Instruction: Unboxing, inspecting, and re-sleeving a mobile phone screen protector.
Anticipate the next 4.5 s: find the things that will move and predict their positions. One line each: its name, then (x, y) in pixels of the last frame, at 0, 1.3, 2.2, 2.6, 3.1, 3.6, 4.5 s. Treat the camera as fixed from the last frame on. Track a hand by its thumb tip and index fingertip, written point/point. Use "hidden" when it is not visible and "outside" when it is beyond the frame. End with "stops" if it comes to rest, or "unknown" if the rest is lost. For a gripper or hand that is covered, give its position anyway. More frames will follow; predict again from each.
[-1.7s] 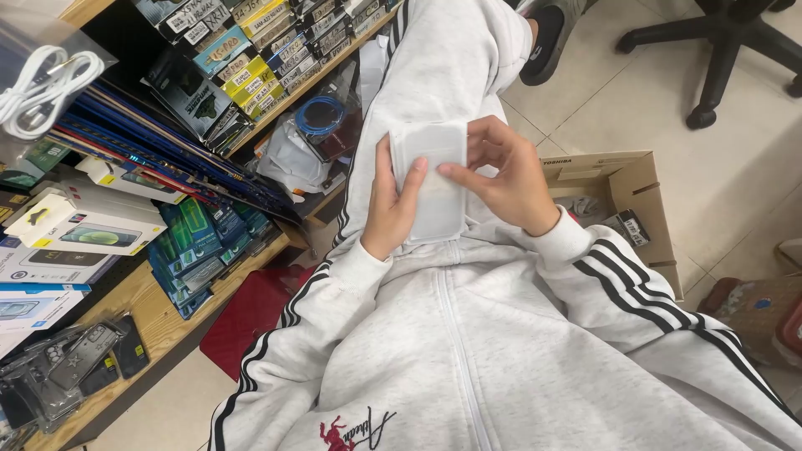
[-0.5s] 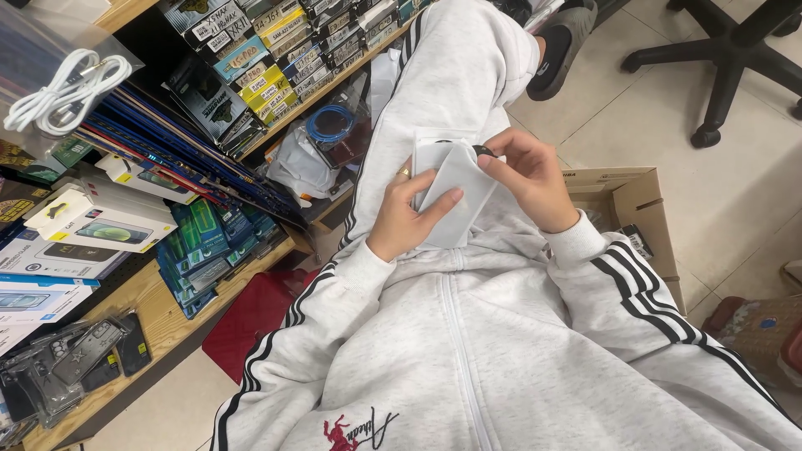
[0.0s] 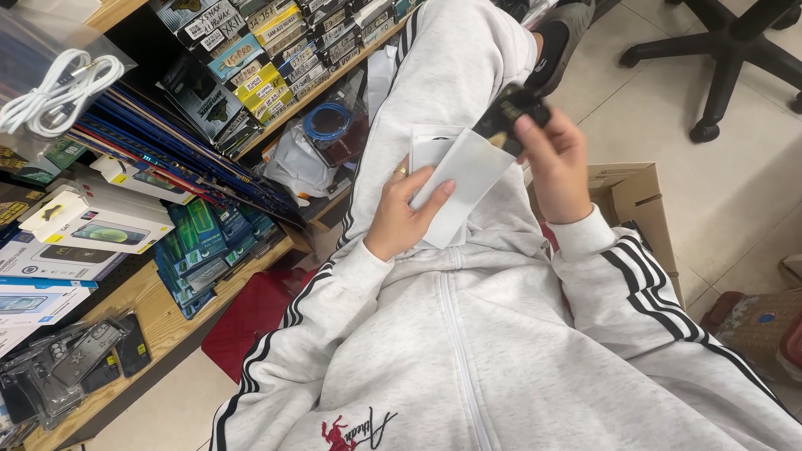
black screen protector with gold print: (497, 135) (485, 130) (469, 122) (465, 114) (481, 133) (482, 138) (478, 130)
white translucent sleeve: (462, 188) (435, 181) (429, 175) (424, 173) (436, 182) (438, 182) (432, 178)
left hand: (459, 182)/(442, 203) (429, 163)/(437, 176) (421, 164)/(431, 167) (418, 160)/(429, 166) (434, 164)/(444, 167) (434, 170)/(443, 174) (428, 160)/(437, 173)
right hand: (520, 117)/(516, 120) (466, 191)/(433, 166) (518, 133)/(510, 85) (446, 215)/(422, 189) (491, 151)/(485, 100) (521, 121)/(543, 66) (474, 172)/(464, 121)

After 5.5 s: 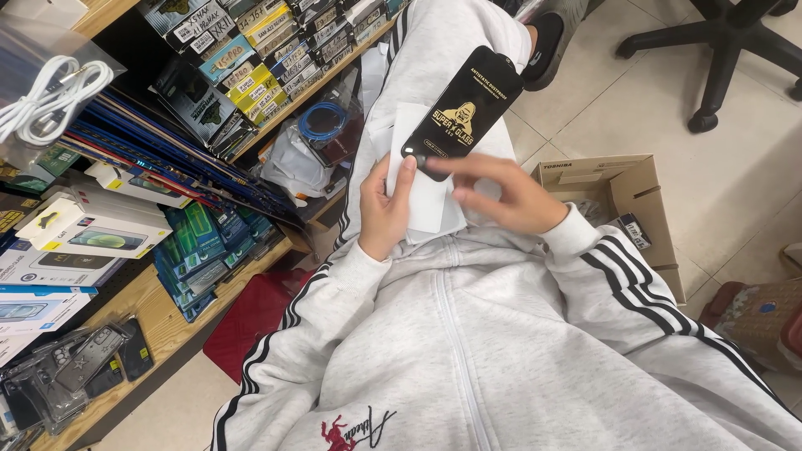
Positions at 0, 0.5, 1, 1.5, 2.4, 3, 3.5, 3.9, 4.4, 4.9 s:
black screen protector with gold print: (461, 114) (477, 132) (472, 129) (472, 124) (464, 118) (480, 133) (472, 132) (472, 128) stops
left hand: (416, 159)/(425, 163) (427, 164)/(436, 169) (423, 166)/(432, 172) (421, 159)/(431, 169) (413, 158)/(421, 154) (426, 162)/(436, 176) (425, 160)/(434, 177) (418, 160)/(431, 165) (415, 159)/(427, 160) (417, 159)/(426, 159)
right hand: (453, 192)/(429, 163) (446, 187)/(433, 132) (498, 125)/(532, 64) (459, 184)/(444, 130) (458, 191)/(434, 167) (442, 202)/(421, 152) (499, 136)/(521, 73) (454, 186)/(428, 149) (471, 172)/(458, 127) (489, 168)/(470, 133)

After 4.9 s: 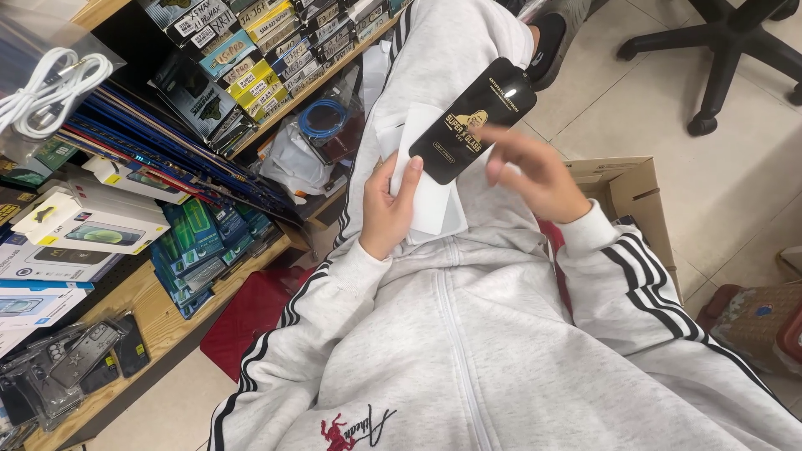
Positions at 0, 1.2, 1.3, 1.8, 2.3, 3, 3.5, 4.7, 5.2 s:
black screen protector with gold print: (472, 121) (484, 131) (483, 131) (478, 126) (475, 126) (470, 118) (481, 132) (478, 132) (502, 135)
white translucent sleeve: (426, 172) (433, 175) (434, 175) (429, 173) (428, 173) (426, 169) (433, 176) (430, 176) (445, 178)
left hand: (420, 156)/(429, 156) (425, 163)/(436, 173) (427, 159)/(437, 170) (422, 158)/(433, 167) (420, 162)/(431, 161) (419, 158)/(425, 147) (426, 160)/(436, 156) (423, 161)/(432, 155) (439, 167)/(450, 157)
right hand: (492, 166)/(473, 131) (452, 193)/(429, 146) (452, 201)/(431, 161) (466, 177)/(457, 119) (511, 128)/(537, 67) (478, 175)/(453, 148) (451, 191)/(428, 145) (529, 118)/(557, 57) (487, 142)/(480, 143)

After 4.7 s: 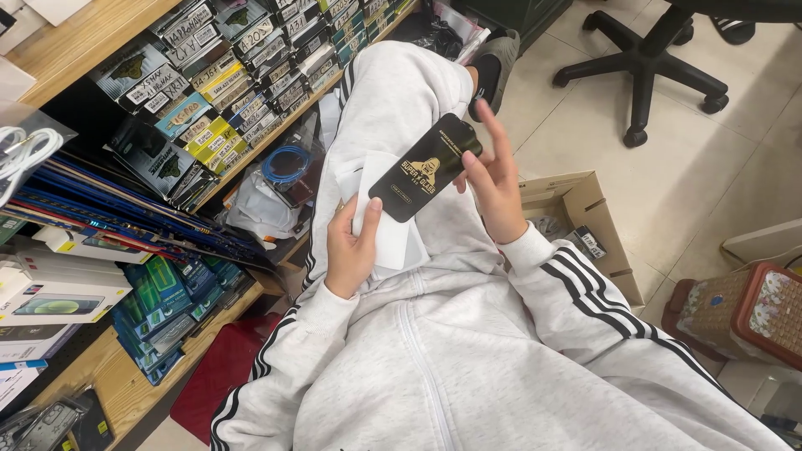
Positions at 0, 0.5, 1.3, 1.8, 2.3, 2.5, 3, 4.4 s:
black screen protector with gold print: (425, 168) (447, 169) (468, 130) (452, 153) (443, 156) (440, 160) hidden hidden
white translucent sleeve: (386, 212) (399, 213) (404, 230) (409, 230) (415, 216) (414, 215) (412, 212) (557, 263)
left hand: (378, 199)/(386, 192) (392, 204)/(402, 193) (401, 208)/(400, 212) (402, 208)/(406, 208) (403, 211)/(407, 208) (397, 211)/(402, 217) (393, 208)/(400, 209) (394, 208)/(409, 209)
right hand: (467, 152)/(484, 98) (434, 176)/(429, 178) (479, 148)/(473, 136) (464, 158)/(450, 159) (453, 157)/(460, 122) (449, 163)/(490, 103) (428, 193)/(425, 162) (577, 268)/(578, 262)

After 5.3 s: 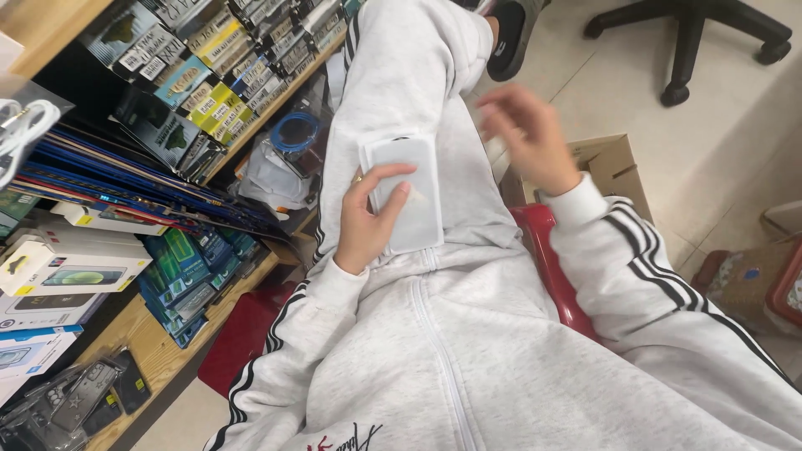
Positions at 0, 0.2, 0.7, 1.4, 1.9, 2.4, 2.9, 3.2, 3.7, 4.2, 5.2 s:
black screen protector with gold print: hidden hidden hidden (431, 159) (467, 120) (461, 124) (440, 133) (442, 132) (440, 130) (437, 129) (424, 119)
white translucent sleeve: (406, 193) (411, 194) (418, 183) (419, 189) (417, 189) (404, 185) (402, 186) (399, 185) (397, 183) (395, 182) (387, 178)
left hand: (404, 182)/(412, 171) (414, 186)/(414, 167) (404, 181)/(400, 166) (425, 191)/(419, 181) (418, 177)/(417, 182) (414, 172)/(410, 201) (400, 181)/(407, 194) (403, 173)/(404, 202) (399, 168)/(401, 200) (391, 175)/(402, 177) (381, 163)/(388, 197)
right hand: (487, 110)/(479, 110) (428, 153)/(426, 118) (444, 140)/(441, 117) (450, 133)/(446, 130) (468, 107)/(466, 124) (481, 110)/(471, 124) (455, 131)/(479, 69) (421, 176)/(393, 145) (449, 150)/(436, 104) (459, 136)/(468, 80) (419, 203)/(389, 172)

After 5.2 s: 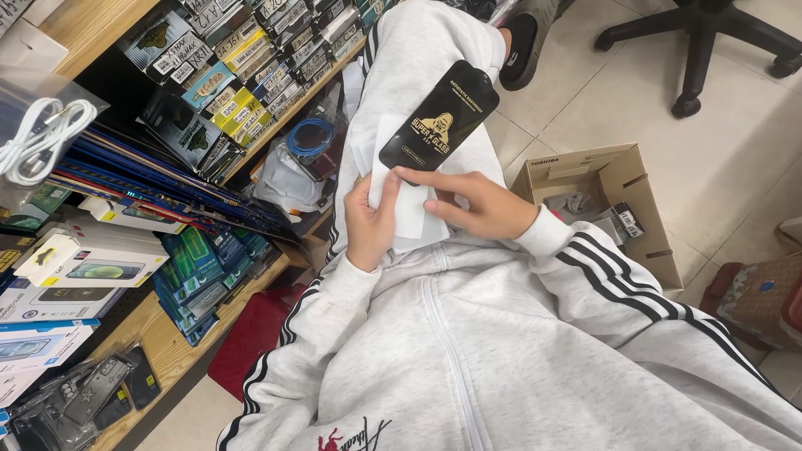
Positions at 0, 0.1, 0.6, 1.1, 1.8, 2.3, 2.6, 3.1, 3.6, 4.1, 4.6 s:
black screen protector with gold print: (439, 123) (439, 123) (435, 121) (432, 119) (443, 128) (447, 131) (448, 132) (452, 135) (447, 135) (439, 130) (434, 124)
left hand: (396, 164)/(401, 198) (400, 164)/(403, 198) (399, 164)/(402, 196) (395, 163)/(400, 196) (405, 165)/(406, 200) (406, 170)/(408, 202) (407, 167)/(408, 201) (408, 167)/(408, 201) (405, 168)/(409, 198) (396, 175)/(407, 181) (393, 166)/(400, 195)
right hand: (431, 204)/(404, 174) (433, 186)/(406, 149) (433, 199)/(410, 162) (445, 177)/(421, 143) (433, 199)/(415, 145) (423, 202)/(397, 151) (458, 157)/(452, 106) (424, 202)/(399, 159) (435, 181)/(421, 127) (469, 145)/(492, 81) (432, 200)/(408, 182)

